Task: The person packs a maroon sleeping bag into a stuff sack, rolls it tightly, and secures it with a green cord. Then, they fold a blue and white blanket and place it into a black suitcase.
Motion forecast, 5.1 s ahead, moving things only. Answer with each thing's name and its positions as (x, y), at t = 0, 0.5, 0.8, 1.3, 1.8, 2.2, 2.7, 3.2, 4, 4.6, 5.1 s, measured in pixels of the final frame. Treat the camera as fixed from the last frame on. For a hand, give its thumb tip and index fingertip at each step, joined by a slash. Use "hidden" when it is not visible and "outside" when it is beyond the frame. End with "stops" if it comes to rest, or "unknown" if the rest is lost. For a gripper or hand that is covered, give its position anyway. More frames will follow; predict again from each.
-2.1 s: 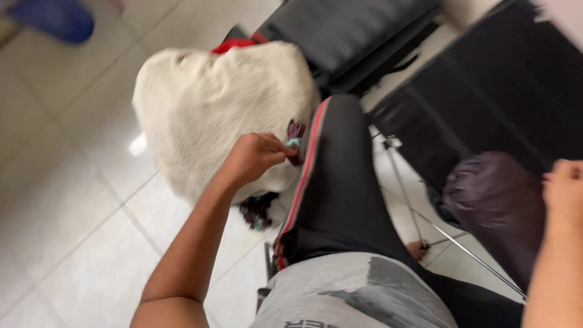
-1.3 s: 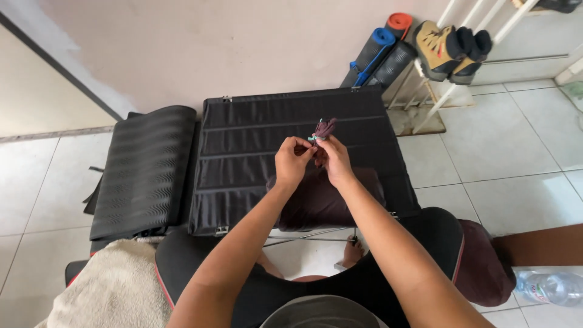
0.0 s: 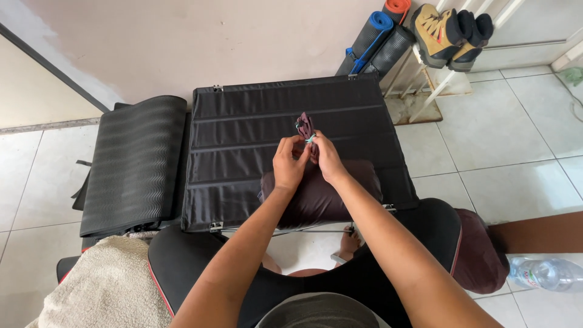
maroon stuff sack with green drawcord: (308, 135) (302, 133) (296, 136) (298, 135) (306, 142) (316, 123) (321, 122) (310, 135) (310, 133) (298, 136) (295, 138)
left hand: (310, 145)/(302, 140) (308, 145)/(302, 146) (303, 146)/(297, 148) (296, 143)/(290, 135) (298, 139)/(297, 137) (284, 138)/(290, 143) (257, 147)/(259, 144) (318, 149)/(302, 139) (267, 140)/(258, 118) (303, 149)/(290, 136) (282, 138)/(280, 134)
right hand: (313, 137)/(306, 138) (309, 137)/(304, 142) (306, 139)/(299, 140) (307, 139)/(303, 131) (307, 140)/(307, 130) (328, 127)/(328, 127) (333, 128)/(335, 127) (319, 131)/(324, 124) (321, 129)/(321, 128) (302, 143)/(306, 132) (307, 142)/(307, 137)

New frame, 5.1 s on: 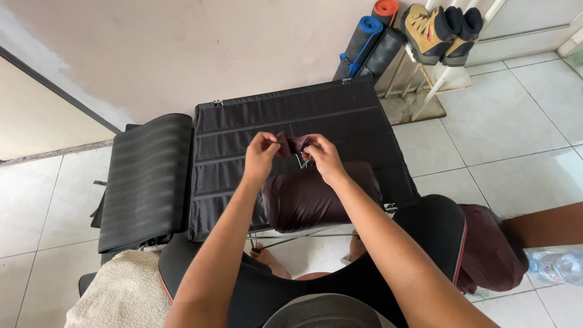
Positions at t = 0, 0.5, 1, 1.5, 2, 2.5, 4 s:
maroon stuff sack with green drawcord: (291, 144) (286, 152) (278, 157) (246, 158) (236, 159) (235, 154) (240, 164)
left hand: (278, 145)/(276, 141) (255, 155)/(254, 138) (236, 142)/(244, 133) (286, 163)/(288, 147) (283, 156)/(279, 156) (271, 145)/(263, 144) (285, 153)/(286, 142)
right hand: (303, 147)/(303, 142) (312, 144)/(305, 142) (311, 148)/(307, 139) (293, 155)/(295, 147) (286, 167)/(288, 151) (290, 158)/(294, 151) (289, 153)/(290, 143)

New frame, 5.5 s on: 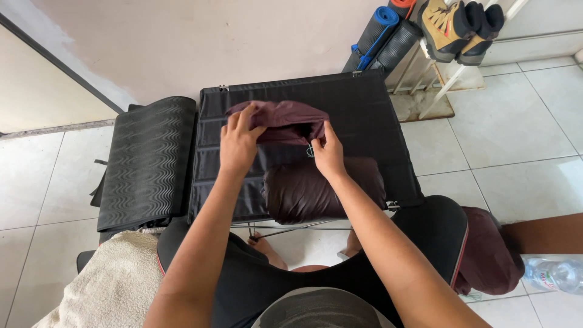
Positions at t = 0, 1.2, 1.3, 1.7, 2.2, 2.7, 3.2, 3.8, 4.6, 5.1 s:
maroon stuff sack with green drawcord: (281, 120) (265, 133) (264, 132) (244, 146) (240, 156) stops
dark maroon rolled sleeping bag: (323, 190) (323, 190) (323, 190) (323, 190) (324, 190) (323, 192) (322, 192) (325, 154) (336, 172) (336, 185)
left hand: (251, 135)/(261, 132) (229, 162)/(237, 147) (226, 164)/(234, 148) (221, 181)/(220, 167) (304, 224)/(302, 176) (296, 208)/(256, 187) (279, 193)/(281, 208) (297, 190)/(293, 157) (302, 220)/(299, 166) (298, 215)/(312, 182)
right hand: (315, 141)/(322, 122) (300, 150)/(304, 136) (300, 151)/(301, 139) (301, 151)/(301, 149) (306, 143)/(304, 142) (320, 210)/(309, 161) (311, 206)/(302, 164) (326, 192)/(309, 148) (307, 213)/(303, 177) (291, 144)/(292, 141)

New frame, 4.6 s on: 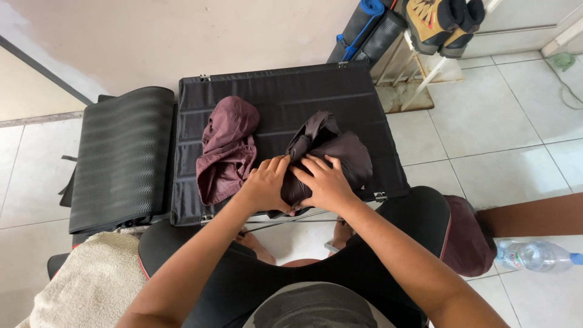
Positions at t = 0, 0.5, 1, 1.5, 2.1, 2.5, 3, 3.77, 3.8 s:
maroon stuff sack with green drawcord: (227, 149) (227, 149) (227, 149) (227, 149) (228, 147) (227, 125) (230, 124) (243, 113) (243, 113)
dark maroon rolled sleeping bag: (325, 164) (326, 177) (328, 179) (328, 183) (325, 173) (284, 163) (281, 170) (292, 172) (293, 172)
left hand: (293, 214)/(289, 159) (288, 209)/(303, 175) (286, 203)/(297, 177) (291, 203)/(302, 178) (210, 175)/(214, 172) (214, 169)/(228, 143) (224, 169)/(246, 149) (227, 164)/(223, 155) (228, 164)/(226, 156)
right hand: (297, 206)/(293, 170) (281, 136)/(281, 134) (314, 216)/(297, 164) (311, 214)/(299, 166) (311, 193)/(306, 156) (274, 186)/(250, 156) (268, 195)/(250, 166) (275, 166)/(278, 125) (275, 164)/(280, 125)

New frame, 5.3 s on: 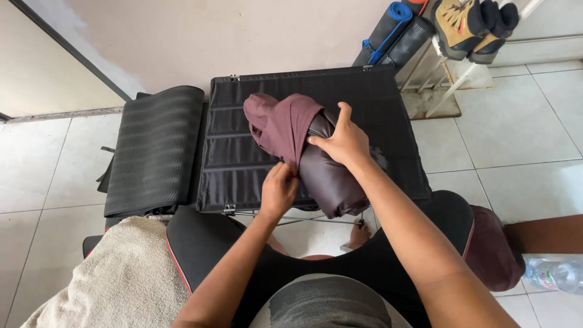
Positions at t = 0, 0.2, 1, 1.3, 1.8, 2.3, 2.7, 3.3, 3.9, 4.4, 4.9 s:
maroon stuff sack with green drawcord: (281, 125) (277, 127) (272, 130) (264, 135) (256, 134) (266, 138) (275, 123) (302, 112) (299, 117) (287, 113) (285, 114)
dark maroon rolled sleeping bag: (332, 169) (330, 171) (336, 167) (324, 167) (324, 164) (335, 166) (331, 165) (326, 165) (327, 168) (324, 157) (324, 157)
left hand: (293, 178)/(292, 176) (295, 175)/(289, 173) (307, 165)/(304, 169) (291, 170)/(285, 172) (304, 135)/(294, 130) (322, 136)/(320, 139) (302, 145)/(303, 138) (308, 160)/(308, 153) (298, 166)/(297, 164) (293, 152)/(293, 141) (292, 156)/(300, 147)
right hand: (310, 140)/(338, 108) (302, 151)/(325, 116) (310, 167)/(314, 153) (309, 196)/(293, 157) (317, 197)/(297, 164) (314, 195)/(296, 173) (314, 183)/(306, 151) (316, 164)/(320, 141) (320, 192)/(350, 145) (316, 180)/(315, 156) (311, 185)/(305, 160)

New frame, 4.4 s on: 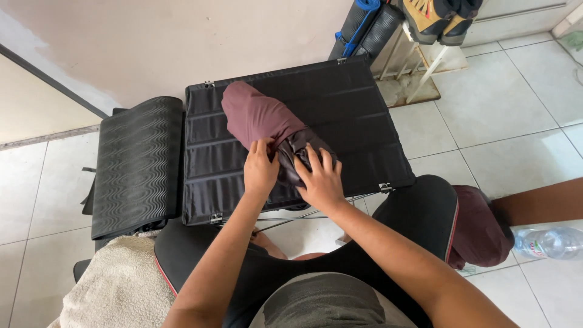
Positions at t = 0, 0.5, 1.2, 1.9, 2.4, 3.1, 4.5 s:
maroon stuff sack with green drawcord: (261, 118) (259, 119) (263, 121) (268, 121) (284, 111) (288, 102) (289, 117)
dark maroon rolled sleeping bag: (303, 158) (304, 158) (304, 153) (319, 158) (311, 158) (327, 150) (336, 144)
left hand: (273, 155)/(271, 145) (273, 159)/(280, 149) (280, 178)/(275, 173) (313, 151)/(309, 151) (283, 168)/(280, 170) (319, 149)/(315, 148) (318, 166)/(314, 166)
right hand: (299, 181)/(294, 157) (294, 187)/(284, 163) (300, 177)/(294, 158) (299, 186)/(295, 164) (308, 163)/(330, 129) (318, 160)/(332, 137) (324, 164)/(331, 142)

